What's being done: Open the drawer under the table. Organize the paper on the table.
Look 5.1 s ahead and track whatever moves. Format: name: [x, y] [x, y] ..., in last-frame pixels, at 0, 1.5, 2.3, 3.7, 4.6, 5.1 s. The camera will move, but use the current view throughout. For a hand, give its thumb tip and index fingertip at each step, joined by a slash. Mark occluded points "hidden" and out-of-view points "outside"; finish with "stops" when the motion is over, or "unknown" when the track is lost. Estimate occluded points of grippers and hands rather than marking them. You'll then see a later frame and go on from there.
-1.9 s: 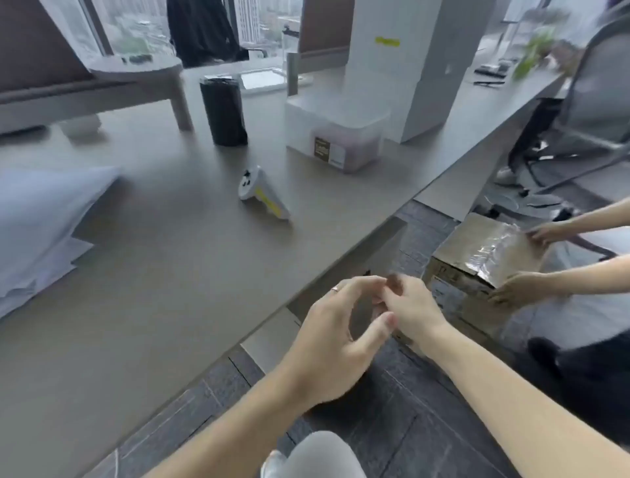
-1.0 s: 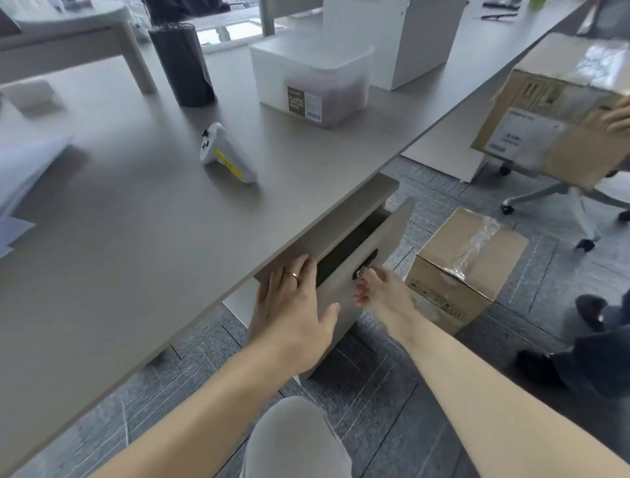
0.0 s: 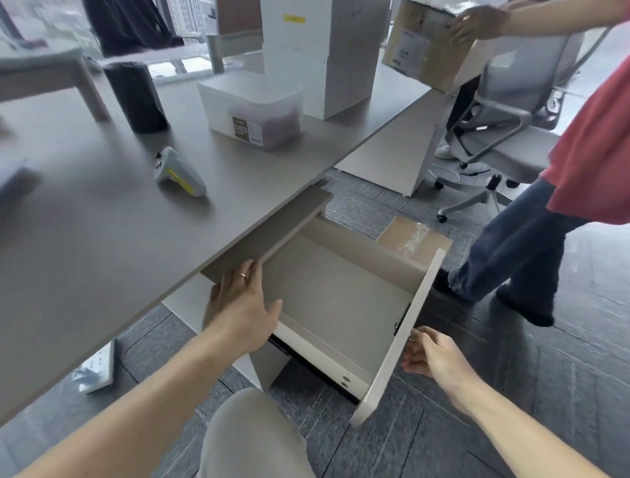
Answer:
stack of white paper: [8, 177] outside outside outside outside outside
left hand: [279, 296]/[255, 257] outside outside unknown
right hand: [416, 335]/[402, 347] outside outside outside outside outside

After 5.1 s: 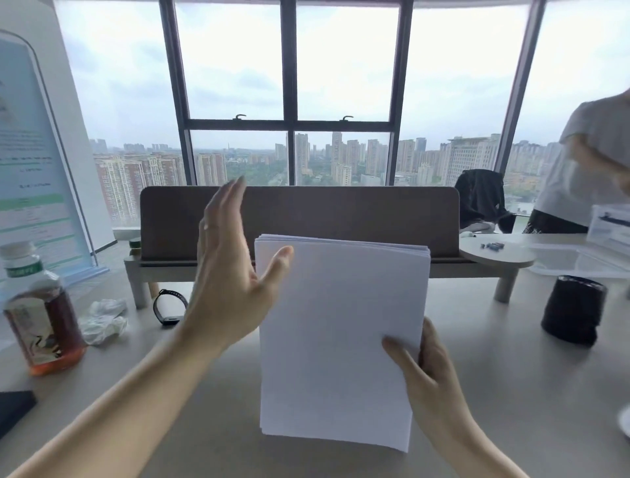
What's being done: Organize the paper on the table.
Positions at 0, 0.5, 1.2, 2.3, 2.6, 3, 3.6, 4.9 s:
stack of white paper: [340, 340] [354, 346] [336, 338] [338, 369] [334, 372] [333, 369] [336, 369] [336, 357]
left hand: [289, 247]/[250, 181] [322, 279]/[323, 221] [260, 284]/[271, 275] [261, 356]/[260, 333] [258, 364]/[265, 346] [256, 313]/[253, 306] [248, 287]/[245, 319] [265, 349]/[265, 330]
right hand: [388, 345]/[385, 326] [399, 354]/[396, 324] [412, 326]/[448, 284] [425, 331]/[418, 326] [427, 296]/[415, 322] [430, 292]/[434, 321] [436, 294]/[414, 332] [404, 349]/[408, 337]

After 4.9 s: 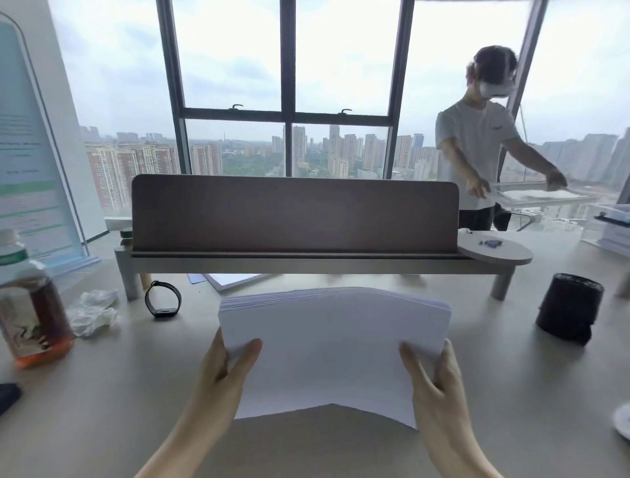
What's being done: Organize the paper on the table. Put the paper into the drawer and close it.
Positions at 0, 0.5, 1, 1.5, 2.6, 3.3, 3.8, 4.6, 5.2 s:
stack of white paper: [333, 353] [333, 354] [338, 322] [413, 352] hidden hidden outside hidden hidden
left hand: [260, 343]/[260, 325] [251, 355]/[264, 335] [254, 296]/[266, 280] [407, 264]/[410, 245] unknown
right hand: [403, 345]/[407, 333] [408, 358]/[407, 330] [410, 343]/[425, 316] [456, 339]/[452, 339] unknown

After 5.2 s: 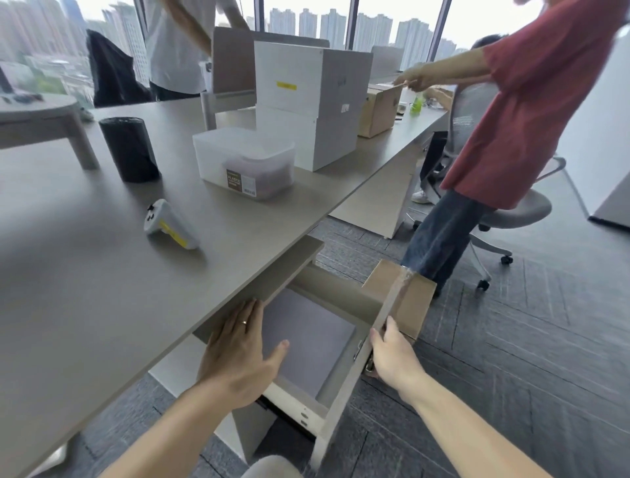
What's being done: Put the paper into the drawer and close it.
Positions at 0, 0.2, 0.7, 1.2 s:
grey cabinet drawer: [340, 350] [313, 338] [282, 291] [275, 295]
left hand: [284, 333]/[255, 291] [283, 330]/[256, 289] [269, 336]/[257, 289] [263, 335]/[255, 293]
right hand: [374, 326]/[385, 312] [339, 314]/[344, 305] [281, 310]/[282, 289] [293, 280]/[302, 264]

